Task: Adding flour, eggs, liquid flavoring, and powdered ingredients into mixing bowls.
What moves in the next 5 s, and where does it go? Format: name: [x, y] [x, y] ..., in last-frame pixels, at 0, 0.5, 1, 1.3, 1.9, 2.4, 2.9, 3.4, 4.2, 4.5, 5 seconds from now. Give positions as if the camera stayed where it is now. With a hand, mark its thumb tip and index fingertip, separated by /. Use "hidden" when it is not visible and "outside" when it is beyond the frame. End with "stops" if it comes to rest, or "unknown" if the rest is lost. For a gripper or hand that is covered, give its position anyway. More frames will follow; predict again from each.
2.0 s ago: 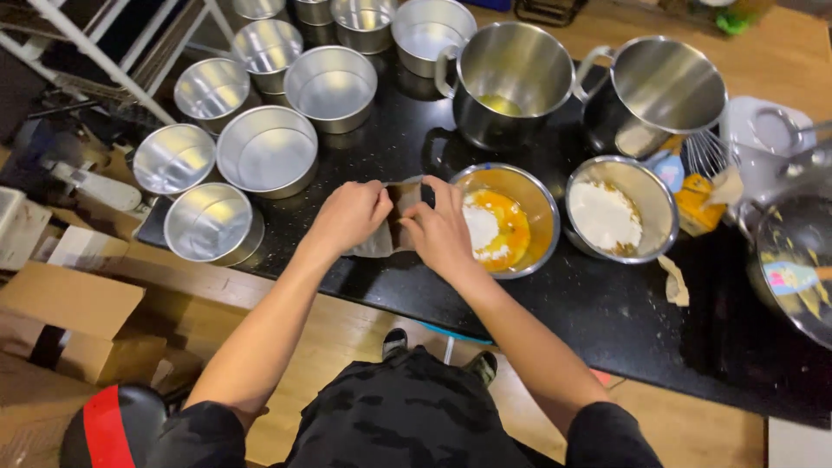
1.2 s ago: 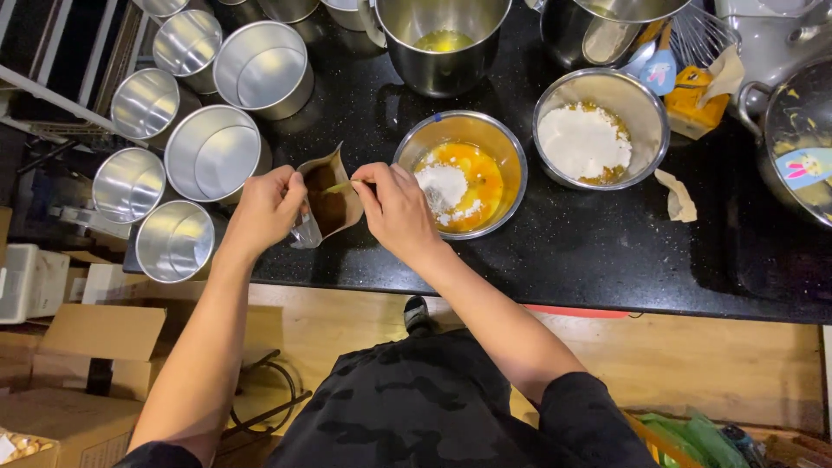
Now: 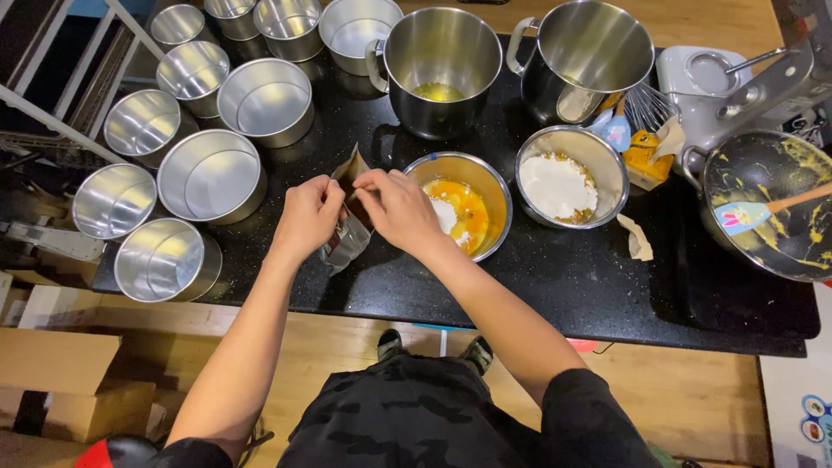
foil pouch of cocoa powder: [348, 221] [354, 228] [363, 229] [373, 228] [373, 228] [375, 221] [363, 219] [364, 217] [360, 224] [366, 225] [372, 223]
small green long-handled spoon: hidden hidden hidden [413, 192] [442, 182] [475, 207] [477, 209] [446, 202] [398, 190] [423, 181] [496, 183]
left hand: [336, 183]/[337, 212] [347, 184]/[347, 208] [360, 185]/[362, 209] [373, 184]/[374, 207] [371, 181]/[372, 205] [364, 177]/[366, 203] [354, 180]/[355, 208] [354, 179]/[355, 206] [353, 184]/[356, 209] [362, 183]/[365, 208] [363, 180]/[367, 206]
right hand: [359, 192]/[358, 185] [363, 176]/[358, 175] [384, 189]/[379, 191] [427, 178]/[418, 185] [493, 165]/[479, 165] [490, 201]/[484, 199] [490, 210]/[484, 207] [387, 179]/[382, 174] [420, 168]/[412, 171] [461, 160]/[447, 161] [524, 177]/[515, 185]

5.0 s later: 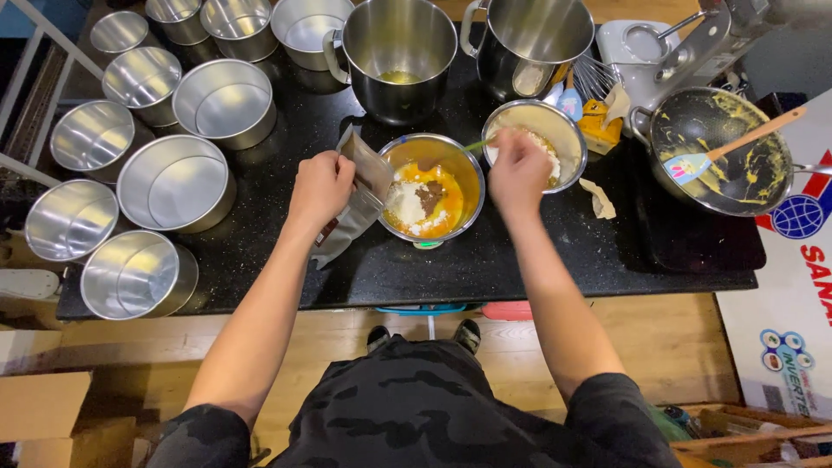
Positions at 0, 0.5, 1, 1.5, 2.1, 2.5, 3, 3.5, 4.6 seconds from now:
small green long-handled spoon: [471, 148] [454, 169] hidden hidden [404, 150] [449, 153] [445, 166] hidden [395, 154]
right hand: [496, 138]/[488, 148] [472, 167]/[464, 163] [368, 147]/[359, 145] [356, 156]/[354, 165] [440, 122]/[427, 125] [484, 136]/[475, 140] [464, 162]/[453, 159] [366, 152]/[358, 149] [419, 127]/[409, 133]

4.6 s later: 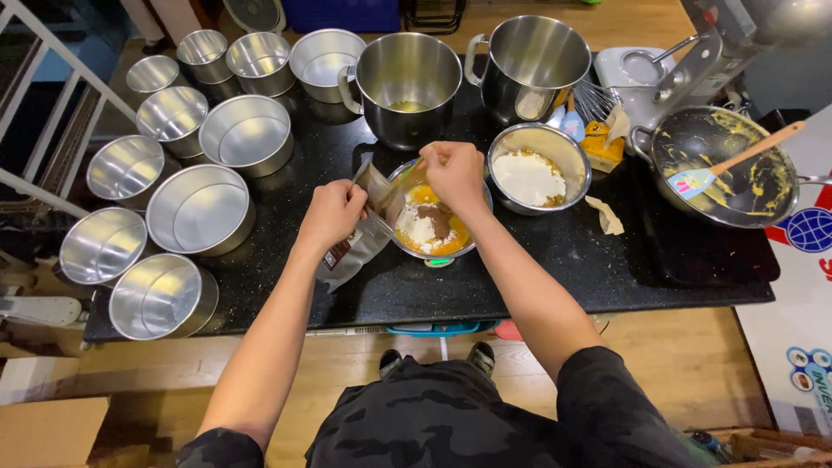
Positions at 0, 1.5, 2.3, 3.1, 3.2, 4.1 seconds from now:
small green long-handled spoon: [406, 177] hidden [380, 193] [444, 161] [460, 159] hidden
right hand: [428, 152]/[419, 157] [380, 182]/[374, 180] [376, 182]/[375, 196] [486, 137]/[472, 144] [497, 142]/[484, 149] [377, 176]/[375, 182]

